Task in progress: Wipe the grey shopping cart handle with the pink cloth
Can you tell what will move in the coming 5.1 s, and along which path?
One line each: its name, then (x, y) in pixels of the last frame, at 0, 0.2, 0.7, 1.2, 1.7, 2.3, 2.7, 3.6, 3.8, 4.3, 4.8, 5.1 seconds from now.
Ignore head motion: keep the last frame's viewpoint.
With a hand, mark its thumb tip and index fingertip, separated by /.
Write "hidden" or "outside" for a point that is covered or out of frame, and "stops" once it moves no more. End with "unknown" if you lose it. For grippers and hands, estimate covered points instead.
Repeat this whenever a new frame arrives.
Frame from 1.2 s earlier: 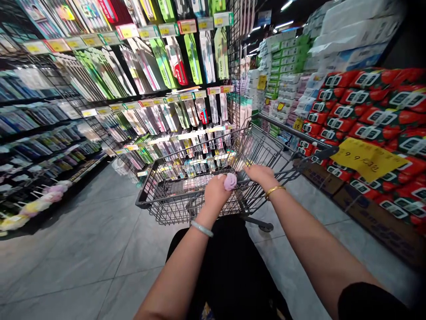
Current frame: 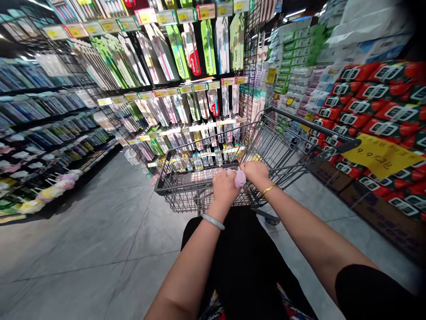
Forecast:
pink cloth: (240, 179) (217, 175) (209, 179) (190, 181) (175, 186) (163, 188) (168, 199) (183, 204) (183, 198) (195, 196) (201, 196) (204, 202)
grey wire shopping cart: (241, 165) (238, 165) (239, 168) (237, 170) (236, 172) (229, 174) (225, 174) stops
left hand: (234, 181)/(231, 176) (220, 180)/(217, 177) (213, 182)/(210, 179) (197, 184)/(193, 184) (182, 187)/(176, 187) (170, 186)/(164, 189) (175, 199)/(171, 197) (188, 204)/(183, 202) (188, 199)/(182, 195) (199, 199)/(194, 195) (200, 198)/(196, 192) (202, 204)/(200, 198)
right hand: (243, 163)/(246, 170) (242, 164)/(247, 170) (243, 165)/(247, 171) (243, 165)/(248, 171) (243, 165)/(249, 171) (200, 180)/(208, 185) stops

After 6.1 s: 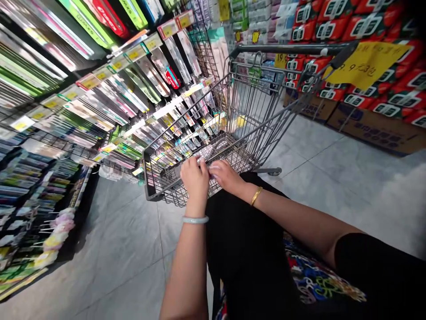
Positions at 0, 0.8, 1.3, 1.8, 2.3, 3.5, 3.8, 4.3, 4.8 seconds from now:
pink cloth: (209, 166) (227, 168) (238, 157) (244, 150) (256, 133) (266, 146) (270, 134) (274, 134) (278, 137)
grey wire shopping cart: (228, 142) (228, 139) (228, 139) (229, 137) (228, 132) stops
left hand: (202, 161)/(200, 159) (205, 156)/(204, 167) (205, 157)/(204, 167) (206, 156)/(204, 167) (241, 131)/(233, 143) (234, 137)/(235, 150) stops
right hand: (219, 177)/(209, 176) (233, 168)/(223, 166) (242, 161)/(235, 157) (249, 157)/(242, 151) (259, 143)/(254, 134) (267, 143)/(266, 136) (270, 138)/(269, 131) (276, 136)/(275, 129) (282, 136)/(281, 127)

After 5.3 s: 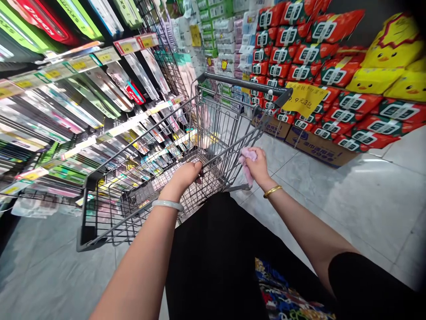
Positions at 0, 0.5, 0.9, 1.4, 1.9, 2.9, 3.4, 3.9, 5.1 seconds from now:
pink cloth: (248, 160) (241, 167) (233, 177) (224, 178) (216, 178) (204, 183) (202, 188) (203, 193) (201, 187)
right hand: (249, 157)/(250, 149) (240, 163)/(244, 159) (232, 169)/(237, 166) (226, 170)/(230, 168) (218, 171)/(224, 168) (207, 175)/(212, 170) (204, 178)/(209, 174) (204, 183)/(207, 178) (200, 178)/(197, 178)

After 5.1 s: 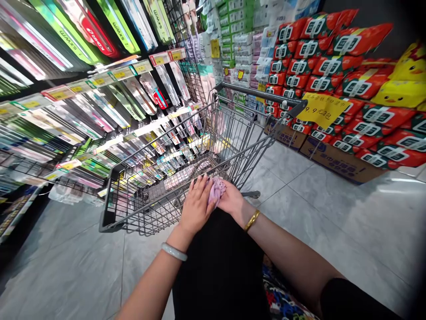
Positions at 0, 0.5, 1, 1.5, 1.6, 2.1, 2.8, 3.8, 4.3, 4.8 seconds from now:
pink cloth: (216, 189) (208, 197) (205, 199) (195, 197) (193, 197) (189, 205) (180, 212) (162, 222) (154, 223) (131, 235)
grey wire shopping cart: (205, 164) (205, 164) (205, 165) (208, 165) (209, 164) (210, 163) (210, 164) (201, 169) (190, 175) (185, 179)
left hand: (216, 200)/(214, 180) (209, 202)/(209, 188) (202, 203)/(207, 194) (194, 204)/(198, 197) (193, 205)/(197, 197) (188, 216)/(191, 203) (178, 224)/(177, 209) (163, 232)/(156, 220) (154, 231)/(147, 221) (135, 239)/(125, 235)
right hand: (216, 181)/(213, 180) (210, 188)/(205, 190) (191, 180)/(192, 181) (188, 186)/(194, 183) (188, 186)/(194, 183) (190, 187)/(195, 184) (194, 189)/(199, 186) (199, 192)/(202, 188) (156, 202)/(169, 197) (142, 229)/(149, 214)

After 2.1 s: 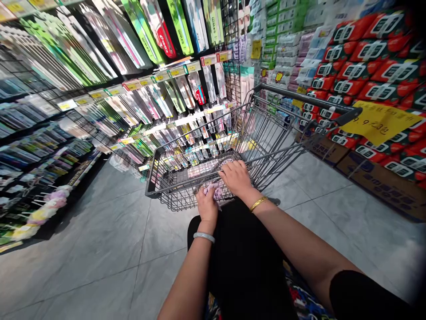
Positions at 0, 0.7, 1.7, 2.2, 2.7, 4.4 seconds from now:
pink cloth: (213, 190) (206, 193) (191, 197) (185, 196) (166, 201) (170, 214)
grey wire shopping cart: (240, 156) (240, 156) (231, 160) (221, 162) (216, 165) (212, 171)
left hand: (211, 199)/(215, 188) (204, 202)/(204, 190) (191, 205)/(187, 195) (184, 203)/(180, 193) (168, 205)/(162, 200) (169, 215)/(164, 211)
right hand: (220, 173)/(223, 171) (224, 175)/(227, 174) (227, 179)/(229, 176) (193, 177)/(201, 177) (177, 198)/(181, 189) (181, 200)/(187, 190)

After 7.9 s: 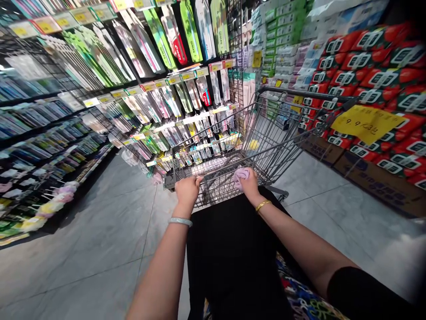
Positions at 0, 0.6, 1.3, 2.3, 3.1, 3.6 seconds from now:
pink cloth: (241, 177) (252, 169) (246, 180) (227, 199) (215, 200) (217, 201)
grey wire shopping cart: (241, 156) (254, 147) (256, 138) (257, 149) (242, 153) (237, 160)
left hand: (202, 177)/(196, 184) (224, 172)/(216, 180) (230, 169)/(219, 181) (231, 168)/(226, 179) (224, 205)/(213, 190) (218, 201)/(213, 195)
right hand: (243, 179)/(243, 171) (251, 170)/(255, 163) (243, 182)/(246, 177) (226, 203)/(220, 200) (217, 190)/(211, 193) (204, 180)/(211, 177)

